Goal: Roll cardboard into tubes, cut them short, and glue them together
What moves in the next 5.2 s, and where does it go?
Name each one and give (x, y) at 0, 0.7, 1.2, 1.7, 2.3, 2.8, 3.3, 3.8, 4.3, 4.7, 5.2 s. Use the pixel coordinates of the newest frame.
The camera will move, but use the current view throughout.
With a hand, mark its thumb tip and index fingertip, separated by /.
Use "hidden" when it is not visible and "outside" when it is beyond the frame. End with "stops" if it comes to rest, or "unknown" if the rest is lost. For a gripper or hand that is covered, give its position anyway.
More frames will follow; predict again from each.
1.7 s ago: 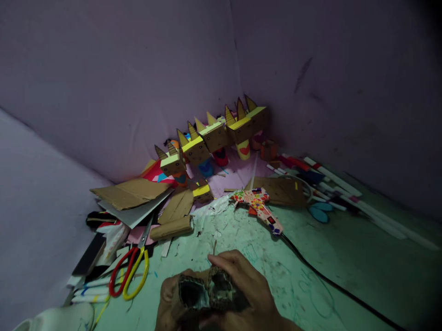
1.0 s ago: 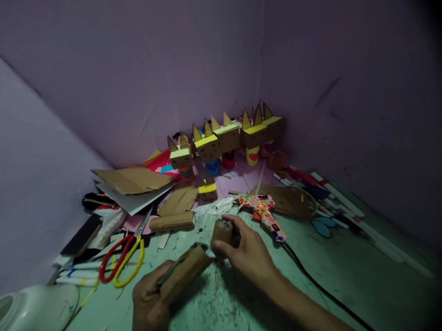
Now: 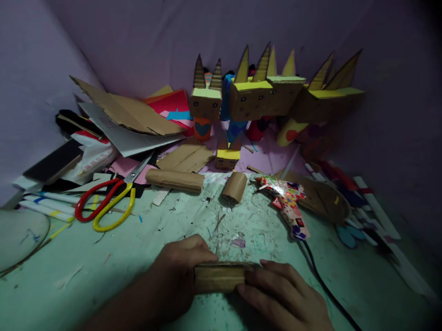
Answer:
cardboard piece with green and white printed side: (222, 277) (223, 277) (219, 279) (216, 271) (217, 269) (219, 267) (232, 259) (221, 259) (225, 261) (230, 256) (210, 241)
left hand: (203, 269)/(217, 280) (203, 251)/(213, 238) (205, 252)/(212, 243) (203, 250)/(213, 250) (215, 286)/(221, 260) (208, 278)/(202, 245) unknown
right hand: (265, 306)/(241, 291) (267, 318)/(245, 307) (259, 315)/(237, 299) (251, 293)/(232, 276) (248, 279)/(232, 263) (238, 288)/(242, 236) (238, 284)/(233, 259) (245, 275)/(240, 276) (245, 276)/(246, 288) (241, 264)/(238, 264) (248, 294)/(254, 265)

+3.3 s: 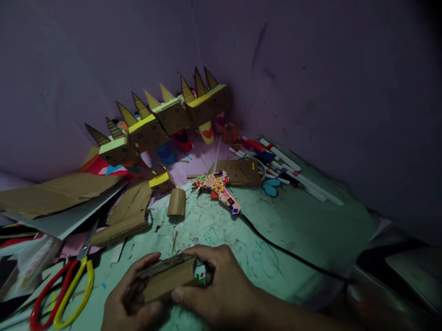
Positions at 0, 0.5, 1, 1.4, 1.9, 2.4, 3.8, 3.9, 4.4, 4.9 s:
cardboard piece with green and white printed side: (169, 277) (169, 281) (172, 281) (174, 274) (160, 271) (165, 277) (176, 289) (177, 287) (152, 289) (156, 262)
right hand: (175, 296)/(173, 276) (180, 284)/(181, 287) (182, 284)/(187, 294) (179, 276)/(184, 276) (179, 300)/(184, 271) (182, 288)/(193, 293) (220, 216)/(226, 195) (219, 206)/(227, 191) (198, 234)/(200, 229) (156, 260)/(165, 245)

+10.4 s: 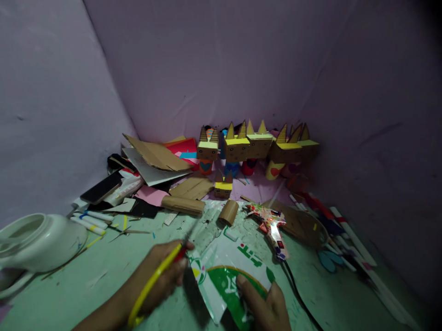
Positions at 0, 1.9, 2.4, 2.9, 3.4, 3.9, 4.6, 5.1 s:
cardboard piece with green and white printed side: (230, 276) (223, 286) (216, 291) (214, 276) (215, 280) (218, 273) (218, 281) (220, 316)
scissors with red and yellow handles: (169, 262) (133, 229) stops
left hand: (189, 254)/(191, 258) (205, 320)/(215, 314) (200, 313)/(213, 327) (197, 282)/(202, 286) (187, 284)/(208, 281) (190, 266)/(199, 273) (193, 274)/(211, 263) (191, 302)/(200, 298)

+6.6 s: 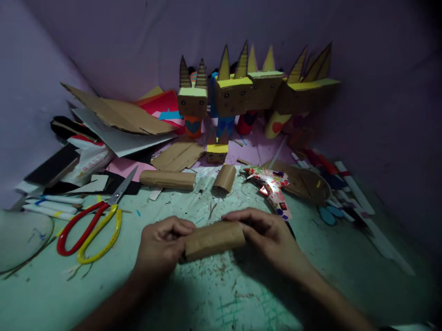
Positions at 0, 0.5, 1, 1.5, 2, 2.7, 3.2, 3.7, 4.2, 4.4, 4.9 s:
cardboard piece with green and white printed side: (214, 240) (211, 241) (226, 240) (235, 261) (226, 261) (235, 262) (232, 263) (231, 269) (227, 264) (231, 263) (236, 266)
colorful patterned hot glue gun: (271, 186) (271, 186) (271, 186) (271, 186) (271, 186) (271, 183) (309, 208) (256, 254) (276, 250) (322, 239) (293, 258)
translucent glue stick: (275, 155) (275, 155) (275, 155) (275, 155) (275, 155) hidden hidden (248, 201) (266, 185) (292, 189) (283, 202)
left hand: (188, 241)/(189, 240) (208, 245)/(198, 229) unknown
right hand: (238, 224)/(226, 220) (188, 281)/(192, 233) (197, 274)/(193, 246) (242, 294)/(251, 250) (241, 280)/(238, 261) (267, 191)/(279, 198) (296, 232)/(296, 237) (272, 286)/(252, 245) (290, 281)/(270, 239) (321, 261)/(303, 249) (310, 268)/(291, 244)

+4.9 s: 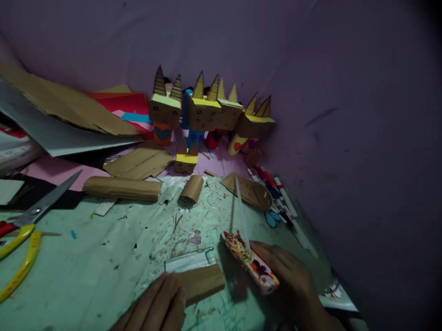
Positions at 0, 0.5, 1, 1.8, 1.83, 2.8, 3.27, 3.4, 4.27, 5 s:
cardboard piece with green and white printed side: (201, 282) (207, 284) (207, 284) hidden hidden (195, 297) (195, 303) (196, 305) (203, 306) (201, 307)
colorful patterned hot glue gun: (250, 262) (249, 264) (254, 265) (259, 252) (258, 254) (234, 263) (221, 268) (212, 268) (205, 268) (219, 268)
right hand: (262, 269)/(248, 249) (266, 264)/(252, 247) (272, 264)/(254, 247) (278, 256)/(258, 247) (276, 256)/(258, 247) unknown

